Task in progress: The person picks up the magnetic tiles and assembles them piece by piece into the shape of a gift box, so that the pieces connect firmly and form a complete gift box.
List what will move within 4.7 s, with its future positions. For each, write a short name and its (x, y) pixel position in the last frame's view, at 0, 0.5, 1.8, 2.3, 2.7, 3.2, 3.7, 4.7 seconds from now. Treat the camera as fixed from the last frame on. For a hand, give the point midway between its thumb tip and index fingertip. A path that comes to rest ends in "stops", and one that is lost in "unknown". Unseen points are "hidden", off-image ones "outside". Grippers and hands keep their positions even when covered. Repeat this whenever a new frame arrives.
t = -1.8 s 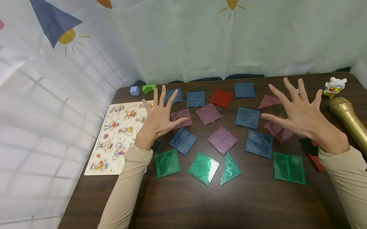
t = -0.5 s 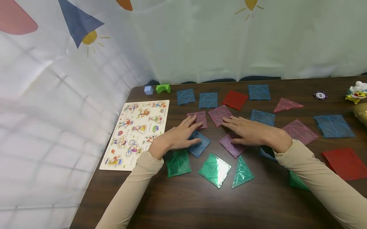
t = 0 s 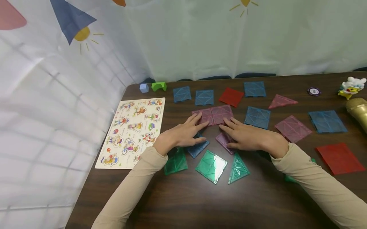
blue square magnetic tile: (197, 146) (198, 144) (205, 136) stops
green square magnetic tile: (175, 162) (175, 162) (175, 162) (178, 161) (179, 143) (188, 122) (186, 117) (188, 117)
left hand: (202, 131) (196, 140) (201, 135) (180, 152) (176, 142) (185, 121) (191, 124) (198, 133)
right hand: (218, 136) (223, 139) (224, 136) (226, 138) stops

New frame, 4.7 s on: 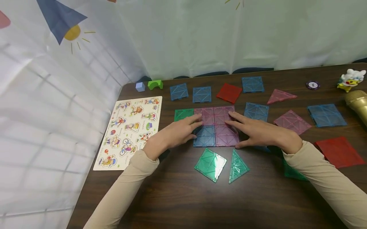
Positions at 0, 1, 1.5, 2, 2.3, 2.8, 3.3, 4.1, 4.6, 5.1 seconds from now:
green square magnetic tile: (210, 165) (179, 148) (186, 138) (190, 138) (190, 138) (190, 138) (190, 138) (187, 143) stops
blue square magnetic tile: (256, 113) (256, 113) (256, 113) (254, 113) (250, 116) (251, 115) (251, 115) (249, 122) (254, 123) (254, 123)
blue square magnetic tile: (264, 149) (264, 149) (264, 149) (264, 149) (264, 149) (268, 140) (252, 137) (258, 143) stops
blue square magnetic tile: (202, 94) (202, 94) (202, 94) (202, 94) (202, 94) (202, 94) (202, 94) (202, 94) (208, 97) (209, 102)
red square magnetic tile: (229, 93) (229, 93) (229, 93) (229, 93) (229, 93) (229, 93) (229, 93) (229, 93) (229, 93) (228, 101)
left hand: (196, 131) (176, 151) (186, 138) (192, 137) (192, 137) (192, 137) (192, 137) (199, 123) (209, 108) (210, 121)
right hand: (226, 134) (225, 135) (225, 135) (244, 122) (244, 124) (258, 142) (241, 140) (234, 124) (225, 110) (229, 118)

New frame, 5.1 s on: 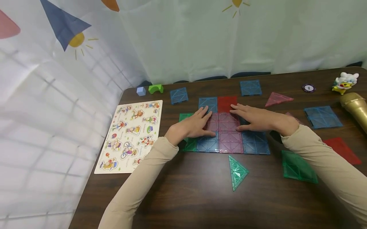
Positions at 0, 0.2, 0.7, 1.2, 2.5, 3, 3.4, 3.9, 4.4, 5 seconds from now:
green triangular magnetic tile: (237, 172) (237, 172) (238, 173) (236, 175) (283, 86) stops
pink square magnetic tile: (291, 116) (291, 116) (291, 116) (291, 116) (291, 116) (291, 116) (291, 116) (293, 130) (292, 124) (224, 152)
left hand: (210, 124) (207, 136) (206, 138) unknown
right hand: (229, 120) (231, 130) (230, 177) (228, 180) (279, 89) (280, 86) (279, 100) (281, 131) (282, 124) (217, 153)

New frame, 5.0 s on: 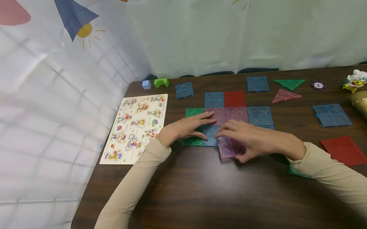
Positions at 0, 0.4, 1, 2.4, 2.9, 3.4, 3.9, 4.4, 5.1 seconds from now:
pink square magnetic tile: (230, 146) (217, 163) (216, 159) stops
blue square magnetic tile: (332, 115) (332, 115) (332, 115) (322, 113) (266, 127) (239, 154) (244, 154) stops
right hand: (221, 148) (207, 166) (226, 145) (319, 114) (255, 136) (231, 164) (231, 155) (236, 156) unknown

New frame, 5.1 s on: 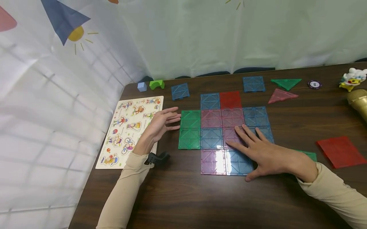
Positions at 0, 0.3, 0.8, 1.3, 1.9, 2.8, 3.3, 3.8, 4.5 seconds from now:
green square magnetic tile: (190, 119) (191, 117) (194, 115) (195, 114) (196, 113) stops
green square magnetic tile: (189, 139) (190, 138) (193, 136) (195, 135) (196, 134) (197, 132) stops
pink square magnetic tile: (213, 162) (213, 162) (213, 162) (213, 162) (211, 149) (210, 146) (210, 146) (208, 146) (212, 145)
left hand: (171, 110) (175, 115) (183, 117) (188, 119) (190, 118) (194, 119) stops

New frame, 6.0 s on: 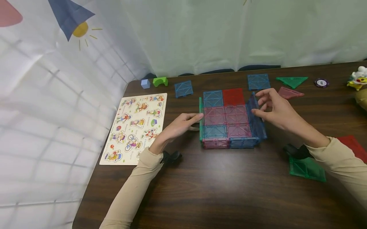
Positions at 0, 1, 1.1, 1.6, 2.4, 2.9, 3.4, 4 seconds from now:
left hand: (198, 115) (198, 115) (198, 115) (197, 115) (194, 92) (192, 88) stops
right hand: (251, 103) (249, 101) (248, 100) (245, 100) (246, 83) (246, 80) (249, 80) (247, 84)

